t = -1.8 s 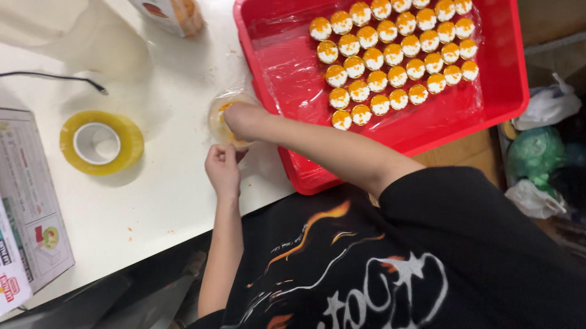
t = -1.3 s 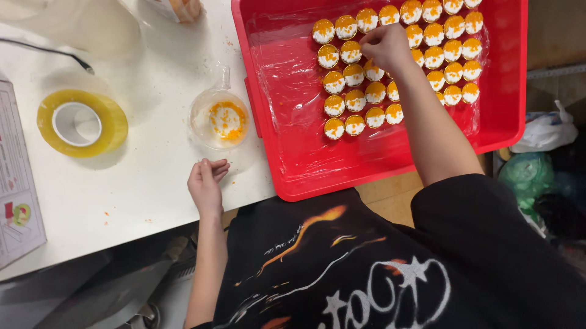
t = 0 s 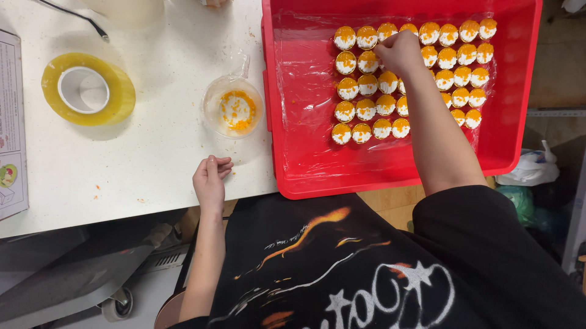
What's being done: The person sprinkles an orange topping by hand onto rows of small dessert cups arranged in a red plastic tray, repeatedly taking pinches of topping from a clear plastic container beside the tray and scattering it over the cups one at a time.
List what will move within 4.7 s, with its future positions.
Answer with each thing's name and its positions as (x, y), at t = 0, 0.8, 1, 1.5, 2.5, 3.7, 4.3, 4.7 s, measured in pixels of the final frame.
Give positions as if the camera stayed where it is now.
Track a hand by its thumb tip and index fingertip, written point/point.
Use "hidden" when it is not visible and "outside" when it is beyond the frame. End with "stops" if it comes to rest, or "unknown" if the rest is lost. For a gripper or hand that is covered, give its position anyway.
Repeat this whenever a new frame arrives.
clear plastic container of orange topping: (233, 108) (244, 99) (241, 107) (229, 102) (229, 102) (229, 102) (229, 102) (237, 107)
left hand: (210, 157)/(225, 162) (235, 121)/(232, 127) (228, 124)/(226, 131) (206, 130)/(211, 138) (192, 153)/(203, 162) (193, 153)/(205, 162) (212, 120)/(205, 122) (215, 123)/(207, 117)
right hand: (377, 49)/(377, 52) (245, 113)/(248, 111) (248, 128)/(248, 121) (259, 126)/(259, 121) (366, 136)/(366, 133) (370, 133)/(369, 132) (261, 112)/(259, 108) (227, 112)/(228, 110)

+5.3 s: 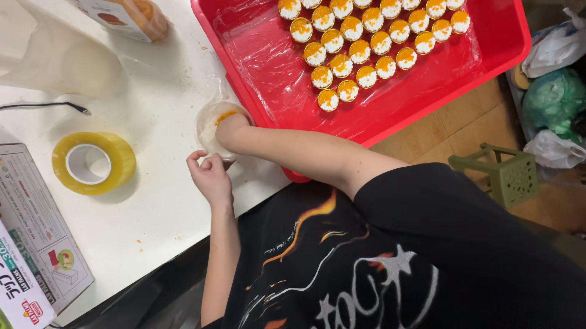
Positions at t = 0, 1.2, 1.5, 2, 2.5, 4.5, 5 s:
clear plastic container of orange topping: (223, 129) (224, 123) (224, 123) (224, 123) (225, 123) (212, 136) (194, 154)
left hand: (215, 155)/(206, 153) (233, 191)/(235, 190) (236, 188)/(239, 187) (227, 166)/(226, 167) (235, 136)/(234, 146) (212, 129)/(219, 137) (208, 160)/(208, 171)
right hand: (234, 142)/(233, 137) (365, 77)/(364, 77) (364, 78)/(360, 75) (353, 74)/(356, 68) (251, 116)/(252, 114) (230, 282)/(247, 257) (258, 123)/(259, 118)

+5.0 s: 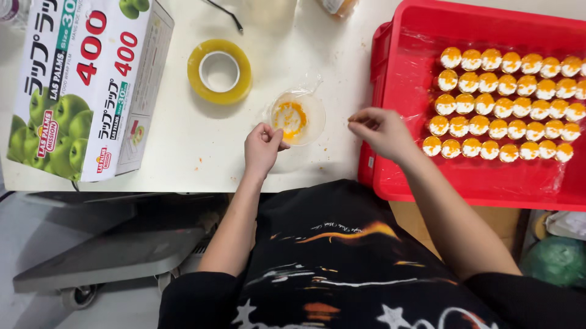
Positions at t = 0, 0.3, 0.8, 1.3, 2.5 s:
clear plastic container of orange topping: (298, 118) (294, 117) (294, 118) (296, 119) (328, 137)
left hand: (281, 130)/(274, 138) (279, 130)/(272, 139) (281, 129)/(275, 139) (284, 131)/(278, 141) (312, 141)/(304, 149)
right hand: (352, 127)/(353, 123) (332, 152)/(334, 147) (330, 154)/(333, 156) (328, 167)/(330, 166) (323, 138)/(326, 136)

